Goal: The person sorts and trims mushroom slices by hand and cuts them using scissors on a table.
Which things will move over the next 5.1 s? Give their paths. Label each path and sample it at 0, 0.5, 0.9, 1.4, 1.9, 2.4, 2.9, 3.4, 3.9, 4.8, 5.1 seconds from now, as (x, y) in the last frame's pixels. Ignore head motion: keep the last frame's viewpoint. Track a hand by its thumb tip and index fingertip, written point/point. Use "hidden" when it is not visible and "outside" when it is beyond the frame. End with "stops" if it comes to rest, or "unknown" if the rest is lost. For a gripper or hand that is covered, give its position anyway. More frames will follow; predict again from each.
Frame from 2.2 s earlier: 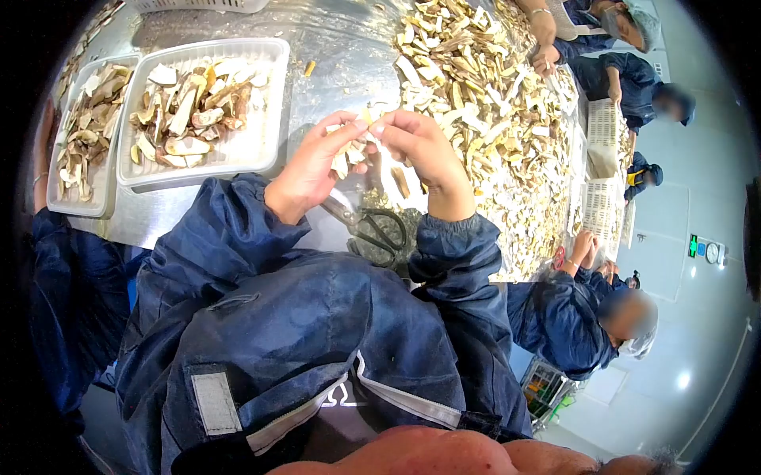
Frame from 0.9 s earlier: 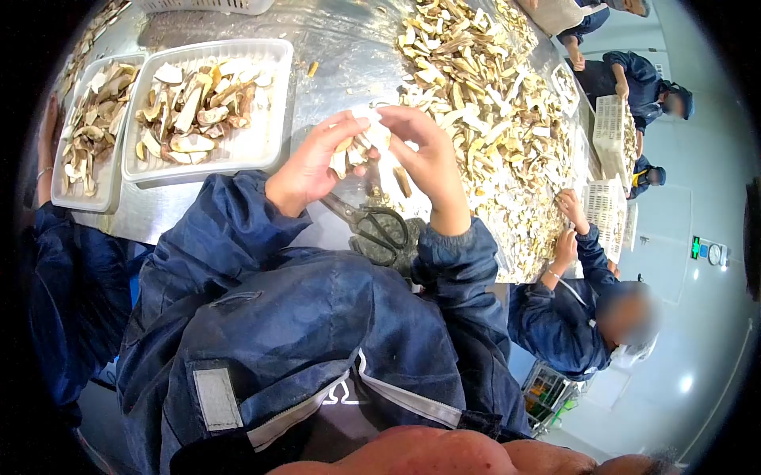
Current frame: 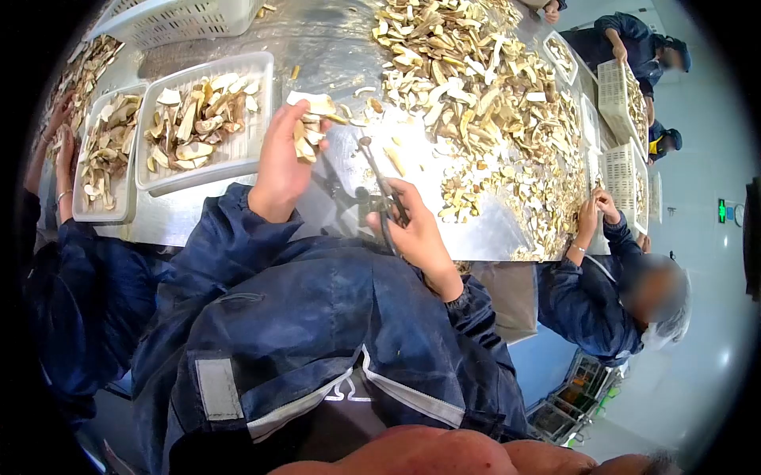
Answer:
black-handled scissors: (385, 192) (364, 174) (360, 179) (362, 194) stops
handful of mushroom slices: (310, 125) (335, 151) (333, 154) (262, 106) (235, 109) hidden hidden hidden hidden hidden hidden
yellow-brown mushroom stem piece: (339, 119) (351, 124) (350, 130) (333, 118) stops
left hand: (300, 102)/(309, 104) (330, 127)/(338, 131) (328, 131)/(335, 134) (263, 91)/(268, 93) (244, 85)/(233, 56) (324, 109)/(328, 96) (341, 117)/(351, 117) (332, 124)/(344, 122) (342, 119)/(353, 120) (324, 111)/(338, 120) (331, 113)/(346, 115)
right hand: (368, 218)/(385, 185) (352, 193)/(367, 171) (352, 197)/(369, 181) (362, 210)/(377, 192) (373, 145)/(372, 136) (363, 115)/(361, 109) (377, 123)/(381, 126) (378, 106)/(383, 105) (364, 128)/(374, 121) (370, 107)/(378, 106) (356, 116)/(365, 104)

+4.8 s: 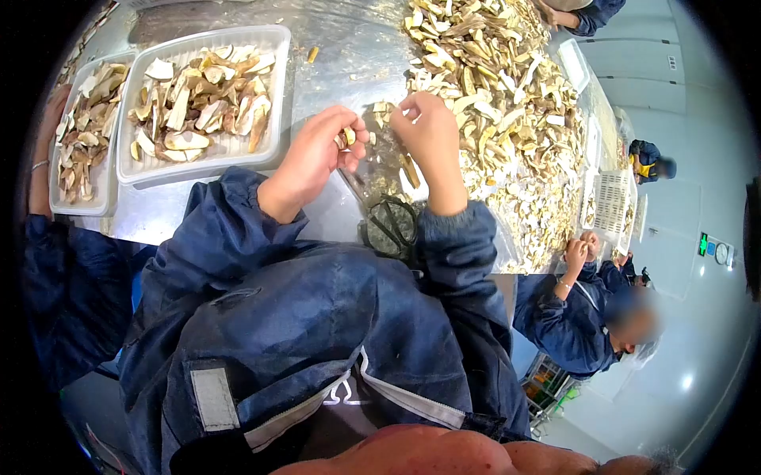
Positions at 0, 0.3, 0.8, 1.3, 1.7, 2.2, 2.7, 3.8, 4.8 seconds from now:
handful of mushroom slices: (346, 138) (358, 139) (353, 148) (350, 152) (358, 156) (354, 160) (360, 148) (358, 158) (349, 144)
left hand: (347, 112)/(361, 124) (356, 118)/(373, 121) (361, 134)/(371, 128) (363, 136)/(371, 133) (380, 143)/(380, 142) (377, 141)/(379, 148) (385, 147)/(385, 147) (369, 140)/(372, 148) (357, 119)/(371, 126)
right hand: (396, 112)/(405, 112) (382, 123)/(393, 109) (414, 100)/(431, 101) (421, 128)/(416, 136) (400, 135)/(397, 134) (413, 135)/(409, 136) (413, 142)/(410, 146) (412, 128)/(415, 115) (393, 97)/(401, 86)

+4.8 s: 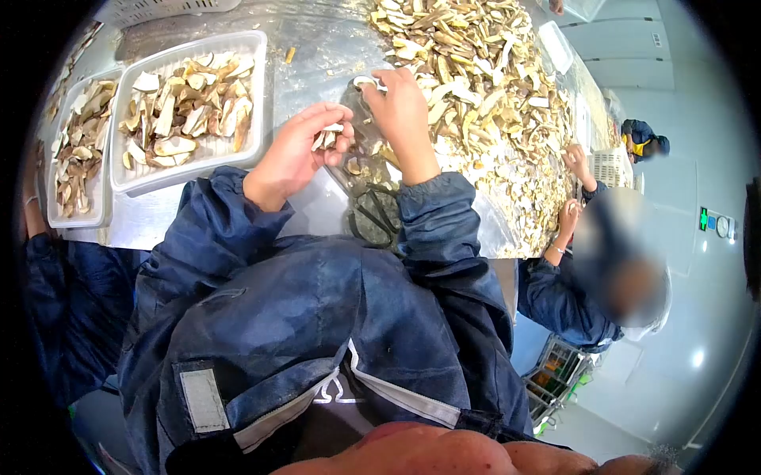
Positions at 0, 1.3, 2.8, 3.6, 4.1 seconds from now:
handful of mushroom slices: (328, 135) (332, 141) (350, 151) (344, 147) (337, 136)
left hand: (334, 110)/(348, 116) (343, 118)/(350, 124) (371, 161)/(369, 163) (356, 126)/(361, 132) (341, 107)/(360, 112)
right hand: (370, 88)/(377, 77) (412, 96)/(423, 91) (376, 144)/(377, 153) (412, 114)/(420, 109) (389, 127)/(391, 121)

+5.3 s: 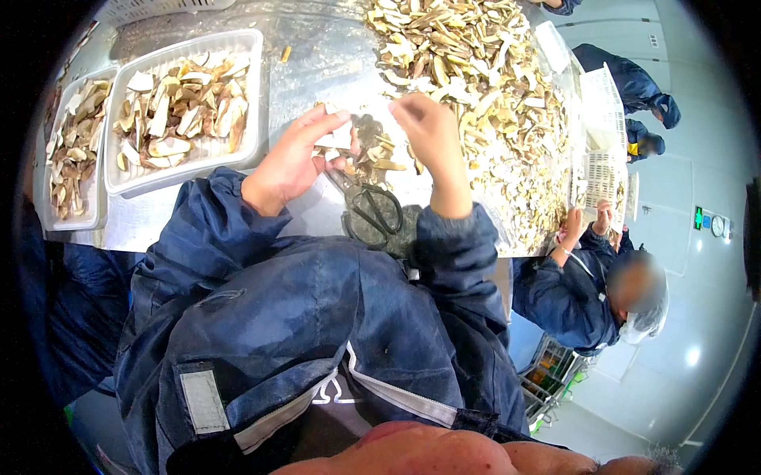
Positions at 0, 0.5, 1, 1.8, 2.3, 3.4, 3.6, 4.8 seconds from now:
handful of mushroom slices: (335, 137) (333, 129) (342, 143) (335, 131) (323, 120) hidden hidden hidden
left hand: (343, 115)/(351, 118) (344, 117)/(346, 114) (353, 123)/(358, 124) (345, 116)/(352, 120) (329, 105)/(339, 102) (271, 73)/(260, 41) (375, 131)/(396, 140) (383, 154)/(385, 156)
right hand: (393, 107)/(397, 111) (385, 85)/(395, 84) (363, 129)/(362, 132) (387, 146)/(384, 148) (396, 113)/(400, 111) (429, 159)/(438, 157) (393, 161)/(400, 160) (414, 158)/(408, 159)

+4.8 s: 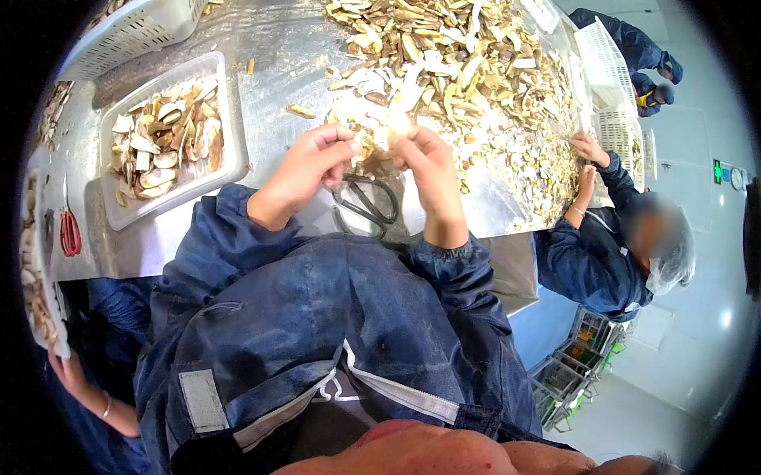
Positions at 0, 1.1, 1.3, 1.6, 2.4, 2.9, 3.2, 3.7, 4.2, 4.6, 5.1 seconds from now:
handful of mushroom slices: (354, 147) (322, 147) (322, 148) (326, 146) (332, 146) (317, 139) (320, 131) (316, 141) (316, 141) (317, 141) (314, 135)
left hand: (356, 144)/(360, 145) (326, 121)/(343, 124) (328, 119)/(344, 118) (332, 117)/(349, 112) (335, 124)/(340, 122) (315, 115)/(333, 109) (308, 103)/(333, 100) (314, 112)/(327, 108) (303, 108)/(328, 107) (310, 108)/(331, 108) (297, 101)/(334, 108)
right hand: (392, 141)/(387, 143) (377, 107)/(382, 100) (376, 111)/(368, 113) (362, 118)/(355, 121) (365, 120)/(362, 128) (367, 103)/(376, 98) (356, 94)/(358, 89) (360, 100)/(369, 97) (360, 90)/(367, 85) (368, 98)/(368, 105) (362, 83)/(370, 80)

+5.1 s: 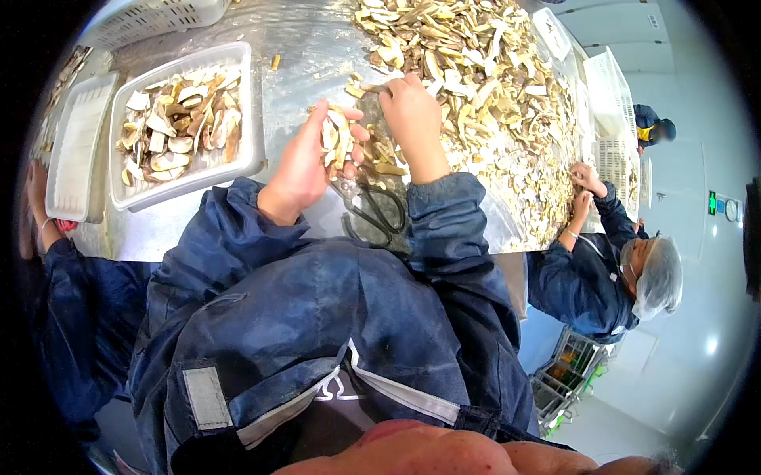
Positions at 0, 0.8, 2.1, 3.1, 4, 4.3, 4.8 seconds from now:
handful of mushroom slices: (337, 140) (347, 158) (343, 156) (343, 157) (352, 160) (346, 157) (352, 163)
left hand: (324, 104)/(358, 115) (341, 118)/(368, 137) (340, 118)/(364, 127) (345, 122)/(363, 132) (345, 117)/(376, 132) (338, 117)/(372, 133) (349, 125)/(377, 135)
right hand: (384, 94)/(391, 92) (421, 118)/(427, 118) (400, 128)/(398, 136) (389, 137)/(388, 140) (402, 132)/(396, 128) (402, 115)/(409, 117) (431, 131)/(430, 131)

